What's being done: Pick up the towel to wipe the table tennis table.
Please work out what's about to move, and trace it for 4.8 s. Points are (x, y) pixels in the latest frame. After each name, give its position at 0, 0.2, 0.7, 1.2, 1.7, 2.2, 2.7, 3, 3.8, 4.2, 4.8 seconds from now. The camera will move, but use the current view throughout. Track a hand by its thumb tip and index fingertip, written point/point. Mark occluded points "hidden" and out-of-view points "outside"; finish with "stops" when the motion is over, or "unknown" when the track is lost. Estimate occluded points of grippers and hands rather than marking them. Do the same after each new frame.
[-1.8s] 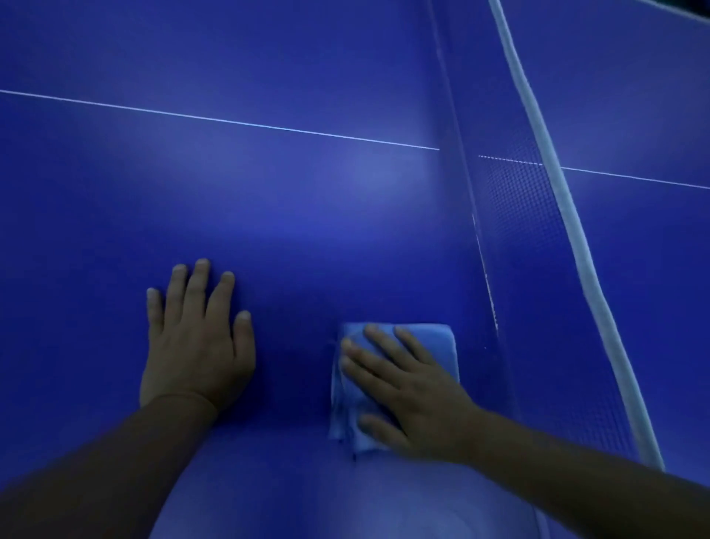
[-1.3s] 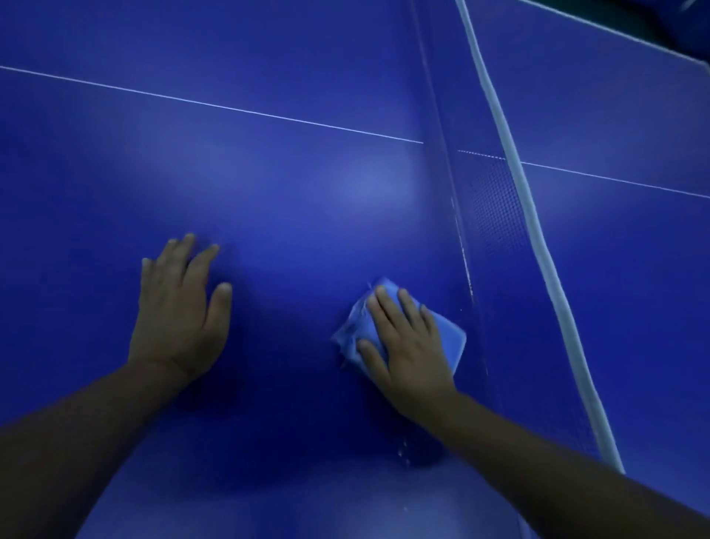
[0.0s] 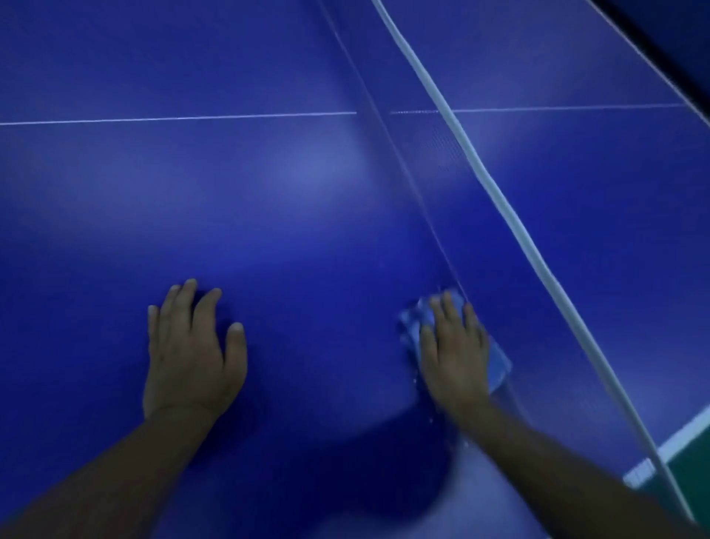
blue towel: (453, 345) (435, 305) (372, 243) (454, 315) (409, 256) (396, 288) (444, 369) (465, 387) (492, 499) outside (418, 315)
left hand: (234, 324)/(210, 295) (209, 355)/(197, 322) (196, 379)/(190, 350) (194, 382)/(189, 350) (196, 381)/(188, 349) (195, 382)/(187, 349) (197, 381)/(186, 348) (197, 383)/(185, 348) (211, 385)/(204, 347) (209, 378)/(201, 342) (203, 385)/(204, 350)
right hand: (426, 324)/(431, 303) (416, 281)/(425, 263) (342, 228)/(354, 216) (436, 287)/(449, 275) (390, 232)/(402, 218) (373, 267)/(387, 249) (432, 336)/(457, 325) (453, 350)/(476, 339) (486, 462)/(511, 444) (543, 529)/(531, 498) (399, 296)/(406, 281)

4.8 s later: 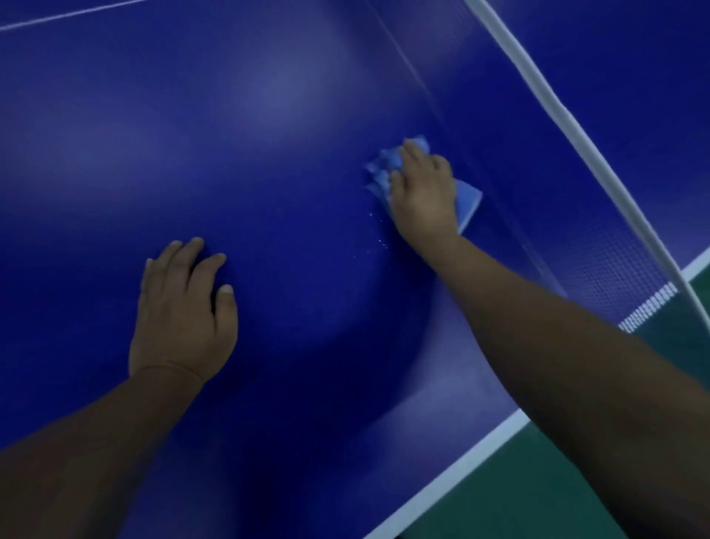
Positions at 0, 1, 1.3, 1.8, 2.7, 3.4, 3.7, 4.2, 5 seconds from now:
blue towel: (422, 189) (380, 258) (299, 243) (249, 409) (236, 346) (471, 415) (432, 443) (440, 393) (450, 334)
left hand: (220, 285)/(212, 258) outside/(116, 510) outside outside outside outside outside outside/(281, 518) (392, 480)/(363, 432)
right hand: (400, 170)/(404, 157) (347, 245)/(351, 219) (259, 243)/(258, 219) (244, 466)/(203, 455) (192, 377)/(176, 340) (445, 400)/(458, 364) (408, 446)/(396, 400) (409, 391)/(410, 352) (425, 316)/(433, 281)

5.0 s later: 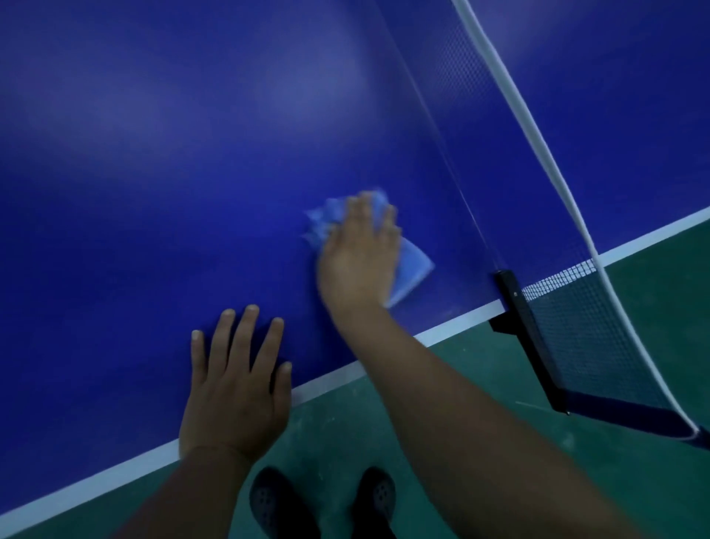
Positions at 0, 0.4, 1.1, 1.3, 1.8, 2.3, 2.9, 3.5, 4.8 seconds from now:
blue towel: (368, 249) (451, 290) (489, 337) (511, 378) (483, 310) (475, 240) (370, 247) (364, 306) (446, 218)
left hand: (282, 364)/(268, 323) (283, 360)/(266, 319) (282, 362)/(267, 320) (281, 361)/(265, 319) (283, 361)/(267, 321) (284, 359)/(268, 324) (279, 352)/(255, 317) (185, 417)/(160, 385) (331, 340)/(314, 309)
right hand: (342, 224)/(359, 197) (432, 261)/(450, 243) (472, 332)/(489, 308) (500, 351)/(500, 344) (474, 288)/(482, 274) (454, 216)/(481, 193) (350, 255)/(334, 231) (344, 313)/(319, 290) (424, 193)/(440, 178)

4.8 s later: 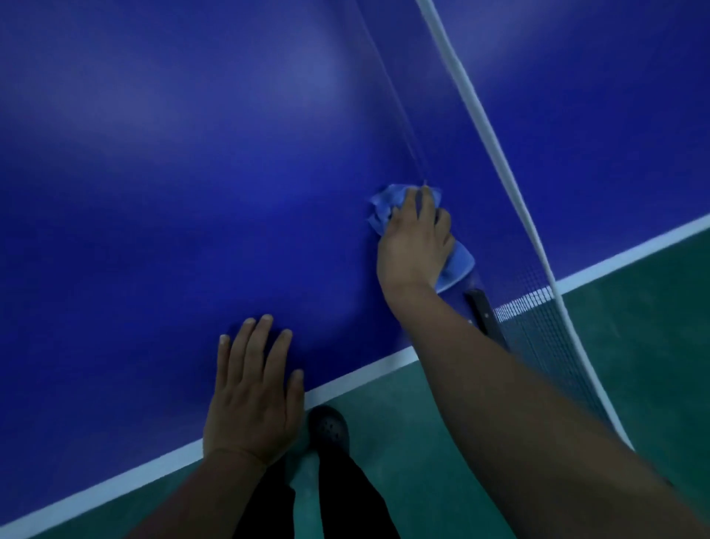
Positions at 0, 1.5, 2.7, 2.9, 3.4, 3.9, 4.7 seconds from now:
blue towel: (419, 238) (391, 332) (451, 326) (447, 316) (477, 293) (437, 225) (366, 235)
right hand: (396, 213)/(414, 195) (379, 322)/(387, 302) (423, 295)/(447, 274) (417, 282)/(452, 261) (482, 235)/(500, 260) (433, 183)/(448, 175) (320, 222)/(320, 197)

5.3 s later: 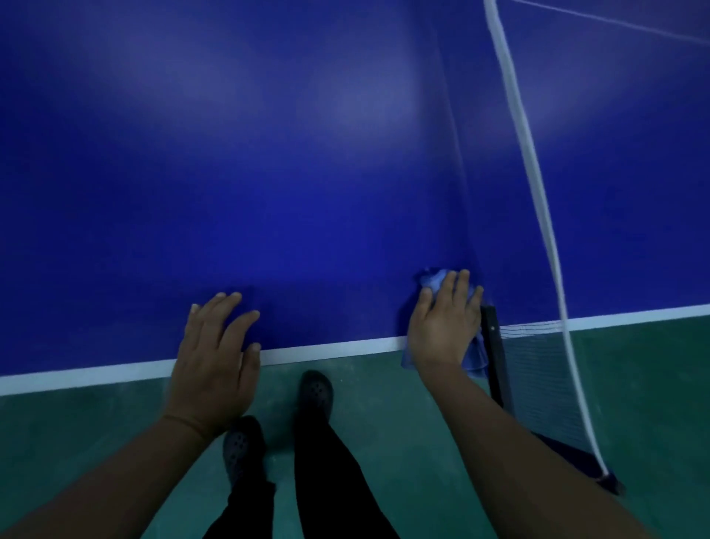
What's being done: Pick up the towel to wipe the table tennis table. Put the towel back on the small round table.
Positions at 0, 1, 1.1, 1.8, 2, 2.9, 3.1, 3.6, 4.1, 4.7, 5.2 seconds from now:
blue towel: (446, 322) (134, 334) (172, 351) outside outside outside outside outside outside outside outside
left hand: (254, 341)/(248, 316) (25, 437)/(27, 399) (36, 446)/(37, 408) outside/(336, 483) outside outside outside outside outside outside outside
right hand: (429, 290)/(452, 276) (58, 349)/(63, 311) (105, 367)/(114, 328) outside/(462, 503) outside outside outside outside outside outside outside

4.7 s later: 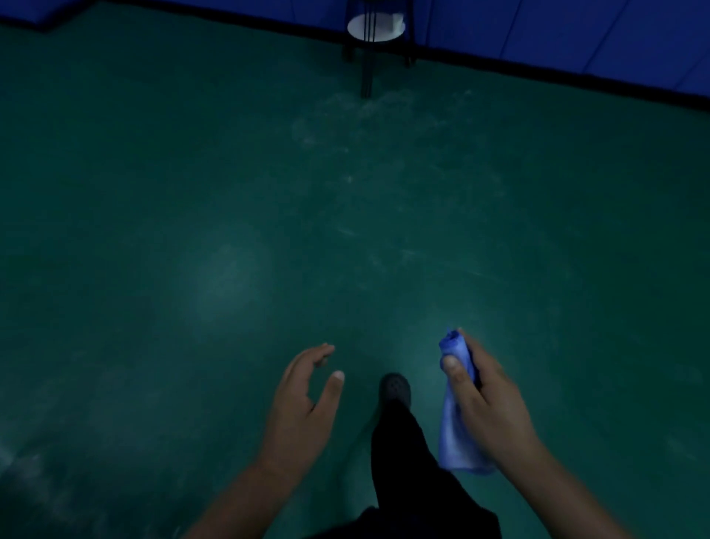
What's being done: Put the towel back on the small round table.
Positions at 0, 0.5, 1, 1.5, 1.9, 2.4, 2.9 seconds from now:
blue towel: (459, 405) (406, 123) (378, 3) outside outside outside outside
left hand: (340, 375)/(334, 351) (315, 110)/(311, 107) outside outside outside outside outside
right hand: (449, 360)/(454, 331) (394, 94)/(398, 98) outside outside outside outside outside

